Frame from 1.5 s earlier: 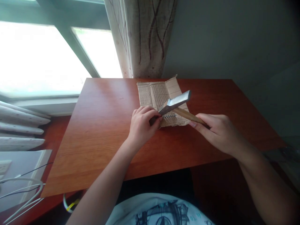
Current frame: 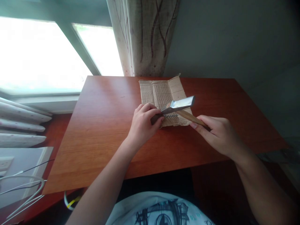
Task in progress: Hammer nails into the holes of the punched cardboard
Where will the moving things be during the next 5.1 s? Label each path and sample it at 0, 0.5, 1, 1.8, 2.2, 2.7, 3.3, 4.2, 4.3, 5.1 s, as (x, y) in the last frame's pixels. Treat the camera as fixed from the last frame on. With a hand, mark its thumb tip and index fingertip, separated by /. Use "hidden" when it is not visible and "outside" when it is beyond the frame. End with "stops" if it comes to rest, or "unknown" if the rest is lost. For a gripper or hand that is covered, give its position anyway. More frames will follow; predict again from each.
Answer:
hammer with wooden handle: (187, 116) (189, 115) (186, 117) (195, 114) (220, 106) (203, 114) (196, 125) (195, 131) stops
left hand: (161, 117)/(162, 115) (161, 117)/(162, 115) (161, 117)/(162, 115) (162, 117)/(163, 114) (161, 117)/(163, 114) (161, 117)/(163, 114) (161, 117)/(163, 114) (161, 117)/(163, 114) (161, 117)/(163, 114) (150, 104)/(150, 105)
right hand: (191, 125)/(199, 132) (190, 125)/(200, 133) (189, 126)/(195, 132) (194, 125)/(201, 132) (213, 116)/(212, 107) (199, 118)/(200, 110) (188, 112)/(187, 105) unknown

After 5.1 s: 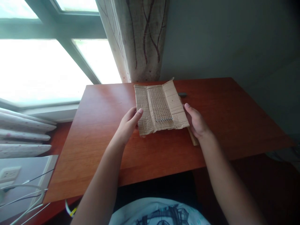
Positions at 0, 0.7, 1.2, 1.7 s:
punched cardboard with blue base: (160, 108) (168, 105) (214, 87) (205, 93)
left hand: (144, 109)/(145, 110) (157, 116)/(156, 111) (200, 98)/(199, 95) (194, 100)/(191, 98)
right hand: (185, 104)/(174, 106) (189, 106)/(180, 109) unknown

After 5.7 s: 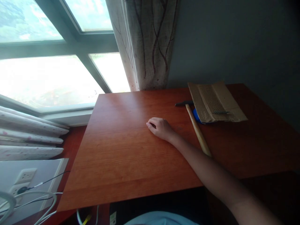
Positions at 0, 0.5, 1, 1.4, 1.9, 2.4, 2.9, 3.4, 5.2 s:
right hand: (147, 124)/(150, 129) (147, 124)/(150, 129) (147, 124)/(150, 129) (150, 117)/(151, 123) (151, 118)/(152, 123) (151, 118)/(152, 123) (152, 118)/(152, 123) (152, 118)/(152, 124) (148, 131)/(145, 129)

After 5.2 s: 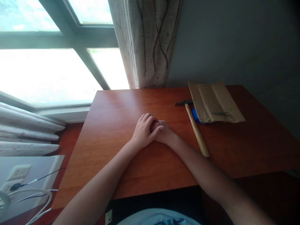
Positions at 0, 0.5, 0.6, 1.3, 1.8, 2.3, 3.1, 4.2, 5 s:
hammer with wooden handle: (194, 124) (194, 124) (194, 124) (194, 124) (194, 124) (194, 124) (194, 124) (171, 143) (101, 143)
punched cardboard with blue base: (214, 103) (214, 103) (214, 103) (214, 103) (221, 100) (162, 90) (125, 95) (123, 93) (123, 93)
left hand: (162, 127)/(158, 123) (161, 126)/(158, 127) (155, 122)/(153, 125) (191, 112)/(189, 109) (209, 110)/(207, 106) (152, 104)/(152, 98) (112, 105)/(114, 103) (134, 134)/(136, 128) (156, 138)/(163, 130)
right hand: (146, 130)/(144, 127) (146, 131)/(142, 130) (148, 131)/(146, 131) (250, 104)/(240, 104) (242, 108)/(233, 105) (180, 96)/(175, 94) (149, 93)/(143, 96) (171, 143)/(174, 143) (107, 145)/(107, 145)

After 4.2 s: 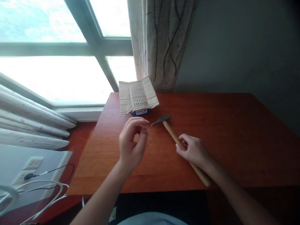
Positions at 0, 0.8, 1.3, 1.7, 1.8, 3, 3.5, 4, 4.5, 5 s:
hammer with wooden handle: (179, 142) (116, 137) (118, 144) stops
small steel nail: hidden hidden hidden hidden hidden (137, 105) (121, 107) (126, 131) (127, 133) (127, 133)
left hand: (146, 130)/(148, 124) (165, 136)/(172, 129) (139, 103)/(143, 99) (135, 106)/(136, 101) (136, 106)/(137, 101) (134, 104)/(137, 105) (118, 103)/(117, 102) (125, 125)/(124, 127) (123, 105)/(124, 104) (134, 105)/(135, 105)
right hand: (178, 145)/(180, 144) (118, 141)/(118, 140) (126, 121)/(129, 123) (143, 103)/(140, 99) (144, 105)/(142, 100) (140, 106)/(140, 101) stops

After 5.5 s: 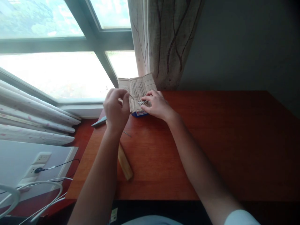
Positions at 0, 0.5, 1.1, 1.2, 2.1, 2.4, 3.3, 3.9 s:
small steel nail: (132, 97) (122, 133) (123, 135) (123, 135) (123, 135) (123, 135) hidden hidden
small steel nail: hidden hidden hidden hidden (141, 103) (132, 94) (124, 132) (124, 132)
left hand: (126, 94)/(128, 95) (122, 131)/(120, 134) (124, 125)/(123, 127) (125, 121)/(123, 122) (139, 103)/(139, 104) (128, 92)/(129, 92) (123, 131)/(121, 132) (123, 128)/(122, 130)

